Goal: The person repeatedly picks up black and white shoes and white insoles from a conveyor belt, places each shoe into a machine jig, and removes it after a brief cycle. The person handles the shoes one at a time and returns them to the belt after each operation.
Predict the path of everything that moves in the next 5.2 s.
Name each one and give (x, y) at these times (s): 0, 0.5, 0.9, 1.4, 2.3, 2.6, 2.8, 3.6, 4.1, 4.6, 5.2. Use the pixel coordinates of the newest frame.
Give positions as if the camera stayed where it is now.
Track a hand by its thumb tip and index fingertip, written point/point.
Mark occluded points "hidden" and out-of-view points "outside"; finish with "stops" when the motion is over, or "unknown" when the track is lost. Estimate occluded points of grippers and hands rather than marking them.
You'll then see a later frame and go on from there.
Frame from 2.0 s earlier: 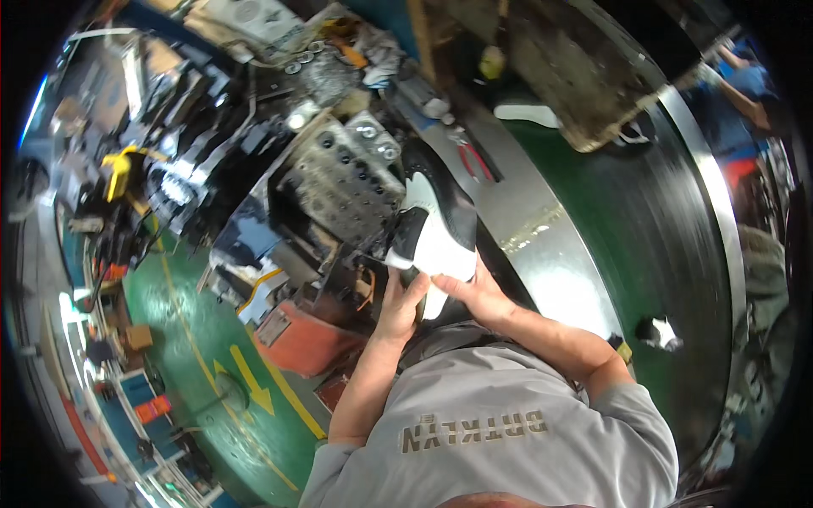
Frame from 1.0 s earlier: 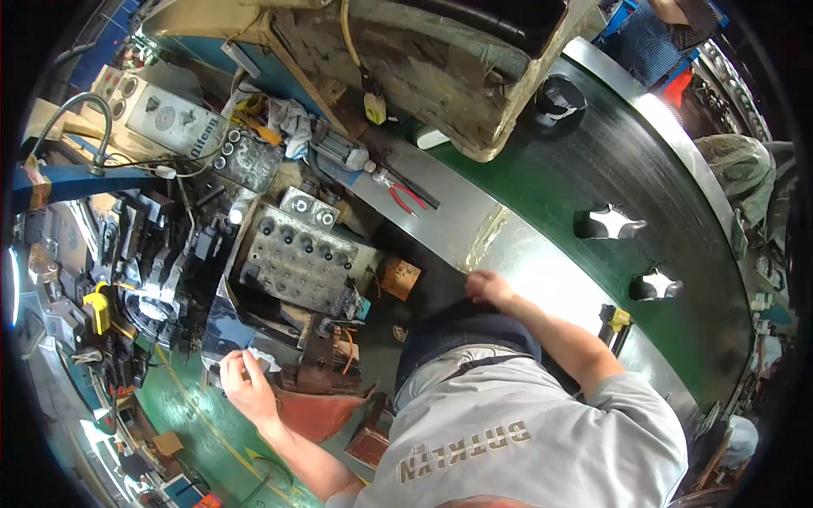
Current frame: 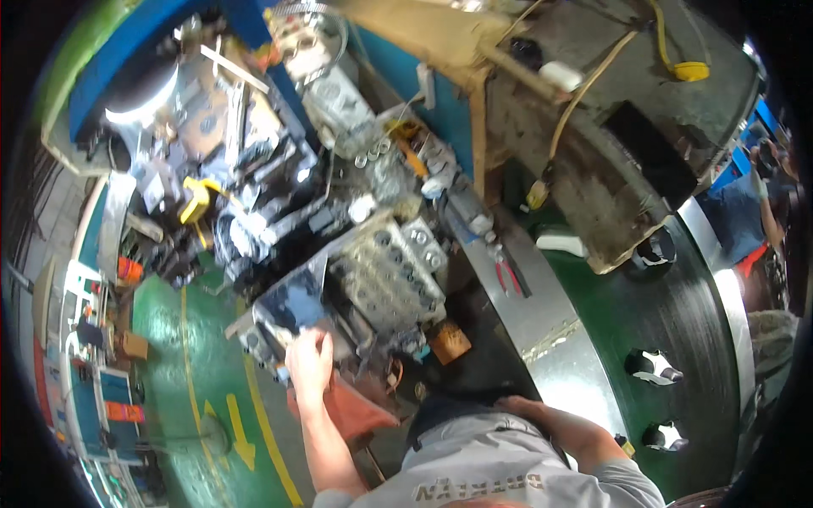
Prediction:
black and white shoe: (653, 250) (653, 250) (653, 250) (653, 250) (658, 304) (627, 326) (615, 334) (564, 338) (626, 346) (624, 365) (616, 354)
green shoe last with white insole: (560, 243) (560, 243) (560, 243) (560, 243) (560, 243) (560, 243) (560, 243) (621, 288) (663, 352) (579, 371) (576, 377)
left hand: (327, 336)/(323, 340) (311, 349)/(331, 353) (367, 349)/(371, 338) (492, 367)/(493, 371) (567, 368)/(565, 371) (588, 353)/(584, 330) (585, 356)/(582, 343) (519, 364)/(514, 353) (567, 338)/(575, 344) (574, 344)/(586, 348) (554, 349)/(562, 349)
right hand: (494, 409)/(494, 407) (499, 401)/(500, 398) (500, 402)/(501, 398) (506, 407)/(506, 402) (633, 329)/(639, 323) (603, 328)/(607, 335) (591, 308)/(586, 318) (634, 288)/(642, 284) (666, 347)/(667, 342) (648, 363)/(640, 355) (651, 339)/(643, 335)

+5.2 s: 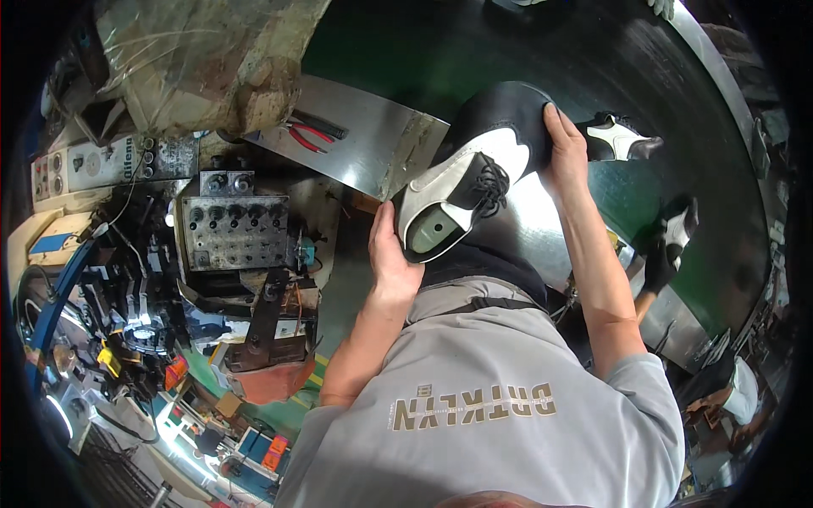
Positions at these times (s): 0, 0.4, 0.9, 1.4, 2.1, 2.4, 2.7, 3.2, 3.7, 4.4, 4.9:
black and white shoe: (473, 171) (393, 247) (215, 356) (173, 400) (150, 364) (151, 361) (151, 361) (154, 356) (157, 350) stops
green shoe last with white insole: (434, 229) (457, 300) (349, 361) (253, 401) (194, 353) (188, 352) (186, 357) (187, 358) (186, 359) (178, 373) (174, 377)
left hand: (385, 203)/(403, 191) (392, 226)/(419, 215) (254, 306)/(275, 306) (186, 383)/(186, 370) (161, 353)/(160, 344) (160, 350)/(159, 341) (160, 349)/(160, 341) (163, 346)/(162, 336) (172, 343)/(169, 335) (183, 348)/(179, 333) (230, 361)/(227, 365)
right hand: (548, 105)/(533, 101) (455, 111)/(443, 113) (226, 211)/(236, 225) (159, 326)/(171, 334) (148, 314)/(152, 319) (146, 312)/(151, 317) (146, 313)/(151, 317) (151, 307)/(155, 312) (157, 303)/(158, 306) (154, 316)/(161, 325) (250, 188)/(259, 176)

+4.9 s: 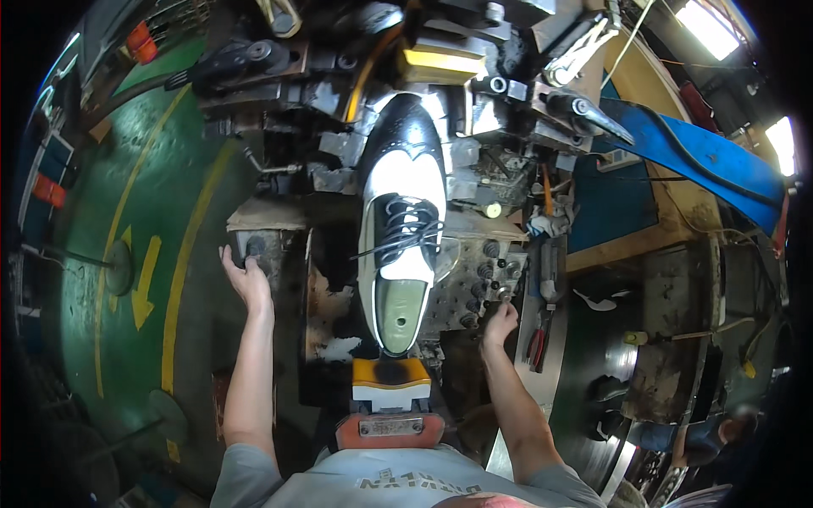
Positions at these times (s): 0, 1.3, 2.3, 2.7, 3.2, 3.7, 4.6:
green shoe last with white insole: (400, 312) (400, 312) (400, 312) (400, 312) (381, 261) (376, 258) (374, 269)
left hand: (245, 259)/(229, 245) (286, 324)/(287, 314) (271, 333)/(278, 322) (340, 286)/(321, 248) (407, 259)/(341, 206) (401, 256)/(340, 207) (395, 267)/(332, 217)
right hand: (504, 304)/(506, 304) (502, 380)/(483, 361) (484, 403)/(482, 388) (463, 432)/(462, 428) (464, 439)/(464, 433) (455, 441)/(454, 434) (454, 439)/(453, 433)

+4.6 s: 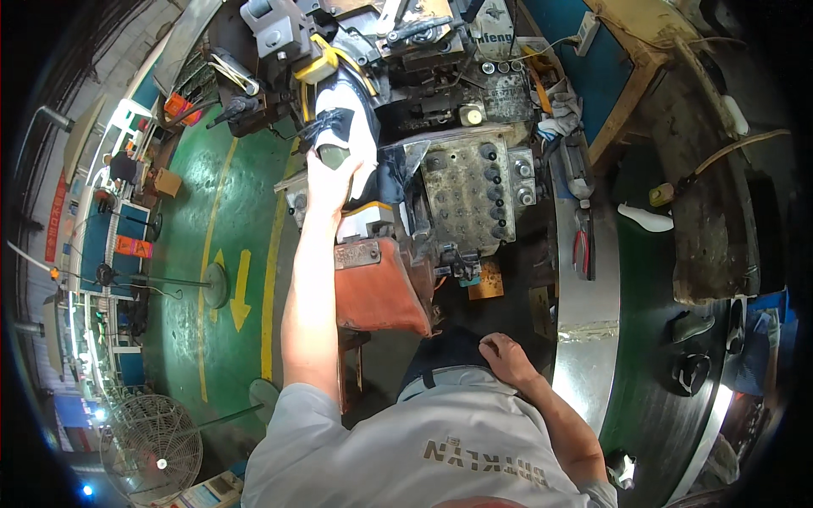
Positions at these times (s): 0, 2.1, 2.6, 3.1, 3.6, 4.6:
black and white shoe: (343, 130) (636, 425) (637, 438) stops
black and white shoe: (691, 372) (691, 372) (691, 372) (662, 376) (642, 367) (621, 377)
green shoe last with white insole: (691, 328) (691, 328) (691, 328) (691, 328) (684, 338) (660, 403)
left hand: (359, 159)/(319, 144) (569, 360)/(567, 365) (605, 360)/(600, 369) (643, 377)/(650, 361) (634, 374)/(629, 370) (606, 346)/(607, 355)
right hand: (484, 347)/(486, 343) (639, 428)/(634, 420) (652, 380)/(652, 377) (663, 367)/(662, 374) (682, 337)/(672, 347) (674, 400)/(673, 393)

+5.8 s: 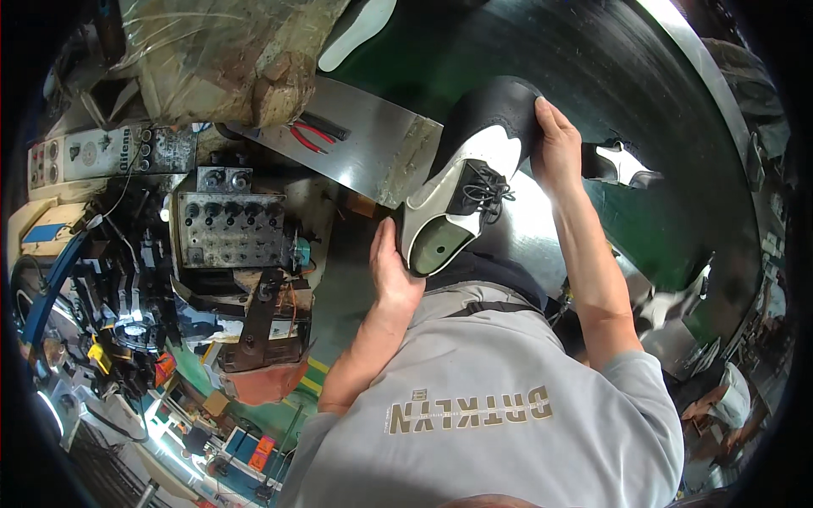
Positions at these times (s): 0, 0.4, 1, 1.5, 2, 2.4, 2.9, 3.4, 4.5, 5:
black and white shoe: (473, 178) (422, 235) (220, 347) (166, 379) (150, 352) stops
green shoe last with white insole: (438, 245) (428, 324) (249, 410) (193, 417) (169, 377) stops
left hand: (384, 218)/(399, 208) (372, 229)/(399, 218) (213, 337)/(228, 330) (171, 381)/(171, 366) (156, 353)/(154, 342) (155, 349)/(154, 337) (154, 348)/(152, 337) (158, 343)/(156, 332) (177, 344)/(176, 328) (185, 358)/(183, 344)
right hand: (542, 100)/(526, 95) (441, 125)/(431, 130) (174, 258)/(184, 258) (152, 328)/(163, 339) (143, 315)/(145, 317) (143, 311)/(145, 312) (141, 309)/(145, 314) (145, 303)/(148, 308) (153, 313)/(162, 320) (173, 275)/(176, 269)

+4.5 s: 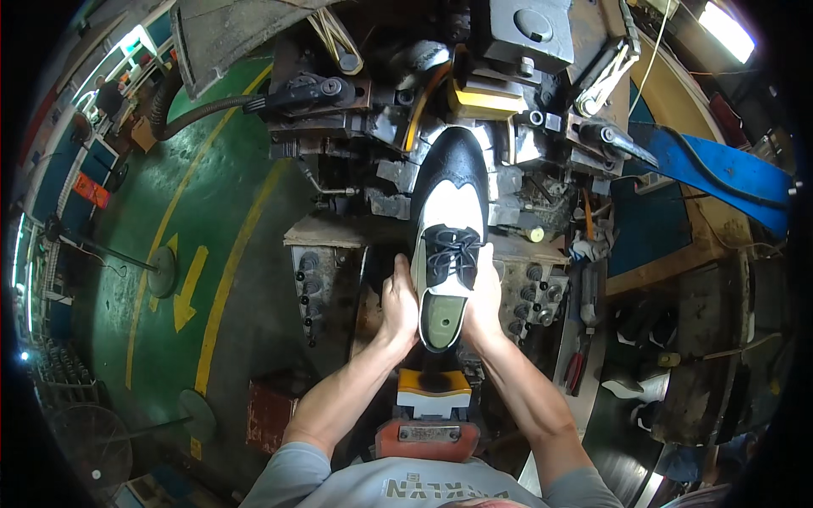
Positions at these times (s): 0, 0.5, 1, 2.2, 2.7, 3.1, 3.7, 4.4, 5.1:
green shoe last with white insole: (442, 320) (451, 322) (451, 322) (451, 322) (451, 322) (451, 322) (445, 282) stops
left hand: (399, 257)/(431, 263) (372, 270)/(391, 263) (310, 317)/(305, 311) (329, 344)/(338, 341) (325, 346)/(334, 345) (378, 294)/(369, 270) (460, 276)/(387, 216) (460, 282)/(392, 219) (454, 278)/(389, 220)
right hand: (489, 247)/(456, 245) (519, 283)/(511, 275) (528, 337)/(522, 335) (483, 427)/(483, 428) (473, 419)/(470, 420) (485, 445)/(484, 445) (495, 448)/(494, 445) (486, 445)/(485, 440) (486, 444)/(485, 440)

